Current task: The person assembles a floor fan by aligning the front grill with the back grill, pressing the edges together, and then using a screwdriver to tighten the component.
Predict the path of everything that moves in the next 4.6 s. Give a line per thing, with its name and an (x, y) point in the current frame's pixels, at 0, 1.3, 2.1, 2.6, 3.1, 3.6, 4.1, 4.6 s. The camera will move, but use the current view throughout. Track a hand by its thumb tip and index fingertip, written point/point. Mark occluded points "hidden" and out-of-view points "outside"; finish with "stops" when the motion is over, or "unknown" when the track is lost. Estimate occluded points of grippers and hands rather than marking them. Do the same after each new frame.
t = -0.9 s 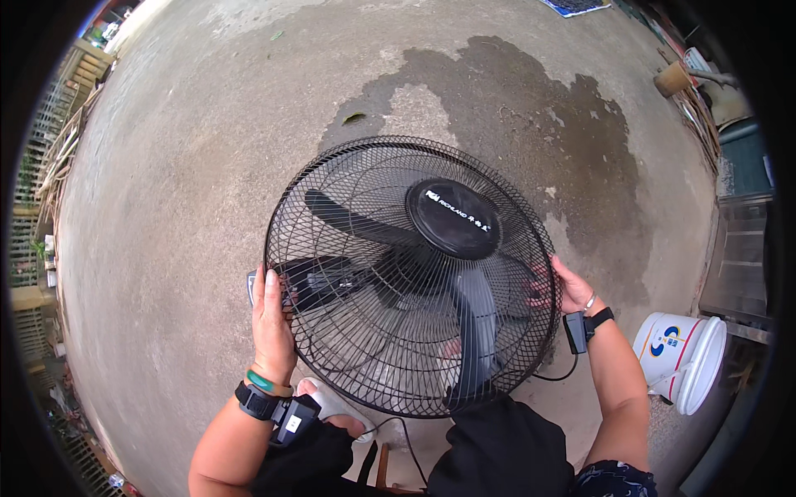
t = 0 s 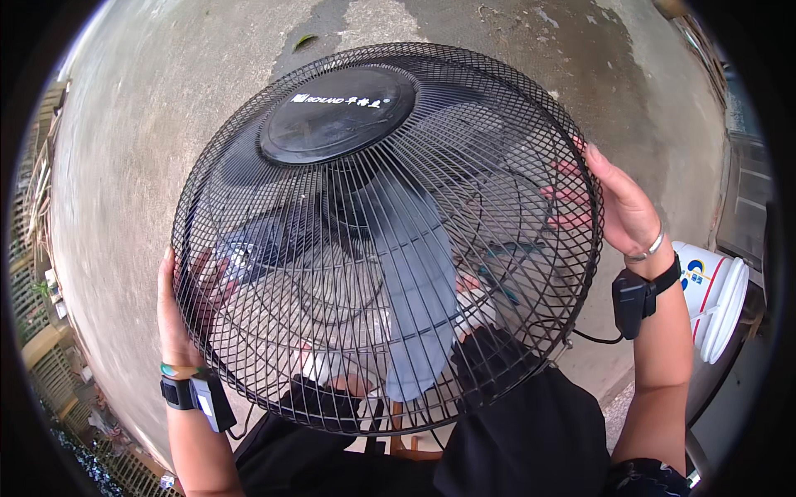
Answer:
black floor fan with wire grill: (386, 236) (392, 227) (388, 234) (383, 244) (379, 260) (387, 231) (391, 236) (397, 229)
left hand: (164, 253)/(193, 240) (172, 264)/(197, 252) (164, 239)/(194, 226) (167, 260)/(190, 259) (162, 280)/(184, 270) (161, 279)/(178, 272) (182, 289)/(200, 298) (183, 287)/(205, 298)
right hand: (598, 149)/(562, 139) (613, 153)/(581, 142) (613, 147)/(578, 149) (611, 158)/(583, 150) (638, 136)/(616, 145) (585, 145)/(552, 145) (584, 158)/(554, 162) (581, 184)/(554, 186)

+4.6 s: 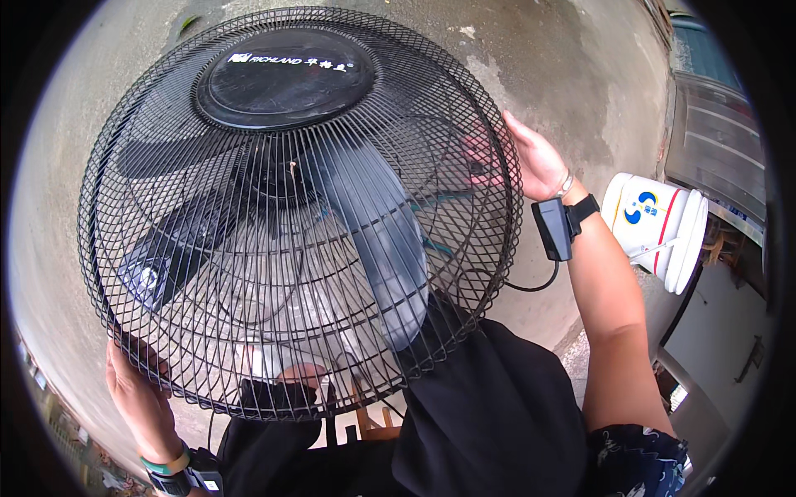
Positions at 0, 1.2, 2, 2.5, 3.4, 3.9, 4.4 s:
black floor fan with wire grill: (301, 209) (326, 202) (297, 186) stops
dark-handled screwdriver: hidden hidden hidden hidden (489, 335) (560, 320) (717, 427)
left hand: (110, 337)/(133, 339) (137, 354)/(159, 356) (170, 451)/(170, 438) outside/(133, 479) (238, 473)/(228, 472) unknown
right hand: (505, 119)/(473, 127) (473, 227)/(468, 223) (449, 338)/(446, 339) (425, 340)/(424, 333) (508, 345)/(508, 336) (585, 338)/(583, 324) unknown

